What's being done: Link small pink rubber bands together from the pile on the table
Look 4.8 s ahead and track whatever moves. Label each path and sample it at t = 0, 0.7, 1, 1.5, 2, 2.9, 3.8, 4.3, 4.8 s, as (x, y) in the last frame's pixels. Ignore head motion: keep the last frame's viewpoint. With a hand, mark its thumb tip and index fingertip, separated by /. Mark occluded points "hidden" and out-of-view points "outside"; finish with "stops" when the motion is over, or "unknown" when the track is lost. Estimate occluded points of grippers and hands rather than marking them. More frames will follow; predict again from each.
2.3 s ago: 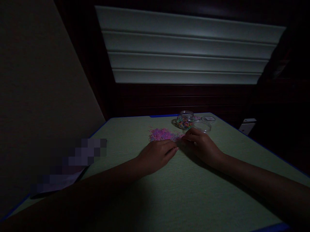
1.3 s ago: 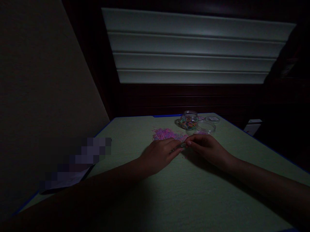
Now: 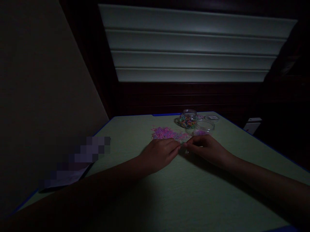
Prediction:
right hand: (185, 145)/(186, 152) (189, 141)/(188, 144) (188, 143)/(188, 145) (187, 146)/(187, 147) (187, 148)/(186, 150) stops

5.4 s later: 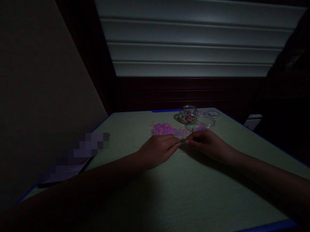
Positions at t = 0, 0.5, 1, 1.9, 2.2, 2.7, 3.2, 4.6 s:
small pink rubber band: (183, 142) (184, 143) (205, 118) (207, 120) hidden hidden hidden hidden
right hand: (186, 142)/(186, 148) (190, 143)/(186, 144) (210, 118)/(206, 116) (212, 121)/(212, 124) (197, 135)/(193, 135) (191, 147)/(187, 149) (191, 148)/(186, 149) (192, 141)/(189, 142)

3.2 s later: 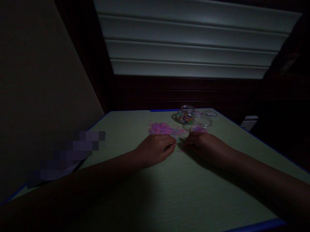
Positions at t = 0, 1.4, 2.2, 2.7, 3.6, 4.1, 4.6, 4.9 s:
right hand: (188, 148)/(183, 149) (189, 141)/(186, 142) (188, 143)/(185, 145) (188, 144)/(184, 142) (188, 144)/(184, 145) stops

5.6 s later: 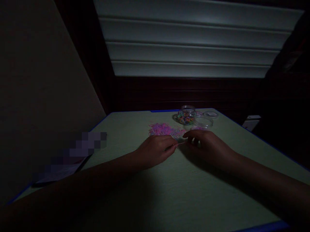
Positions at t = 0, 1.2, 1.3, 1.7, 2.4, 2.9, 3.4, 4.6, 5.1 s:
small pink rubber band: (181, 143) (180, 144) (180, 144) (179, 144) (180, 143) (190, 135) (211, 118) hidden hidden
right hand: (189, 144)/(183, 140) (186, 146)/(184, 148) (186, 146)/(184, 148) (186, 146)/(184, 148) (190, 146)/(185, 146) (196, 134)/(192, 136) (215, 119)/(216, 123) (189, 151)/(187, 153) (189, 150)/(185, 151)

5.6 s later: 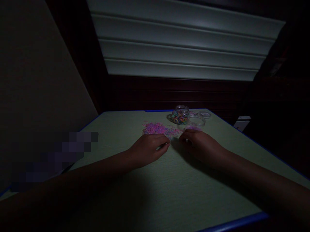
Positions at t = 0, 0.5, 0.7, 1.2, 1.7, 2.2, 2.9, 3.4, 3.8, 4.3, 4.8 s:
small pink rubber band: (179, 140) (176, 139) (175, 140) (174, 140) (174, 142) stops
left hand: (168, 145)/(169, 146) (170, 146)/(172, 138) (170, 145)/(173, 140) (169, 145)/(171, 144) (168, 146)/(170, 145) (168, 146)/(170, 145) (168, 146)/(169, 147) (169, 148)/(171, 144) (170, 147)/(172, 145) stops

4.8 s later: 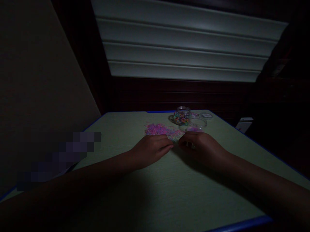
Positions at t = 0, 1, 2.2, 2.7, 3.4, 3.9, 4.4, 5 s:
small pink rubber band: (176, 144) (177, 144) (203, 121) hidden hidden hidden hidden hidden
small pink rubber band: hidden hidden hidden hidden hidden (182, 138) (179, 139) (176, 141)
left hand: (172, 148)/(173, 148) (170, 148)/(171, 149) (169, 147)/(170, 149) (170, 148)/(170, 150) (169, 148)/(171, 149) (170, 148)/(171, 149) (173, 148)/(174, 140) (171, 146)/(174, 144)
right hand: (184, 147)/(180, 148) (185, 146)/(180, 148) (208, 121)/(207, 124) (188, 137)/(183, 137) (185, 142)/(183, 144) (187, 140)/(185, 142) (185, 141)/(180, 142) (183, 143)/(181, 145)

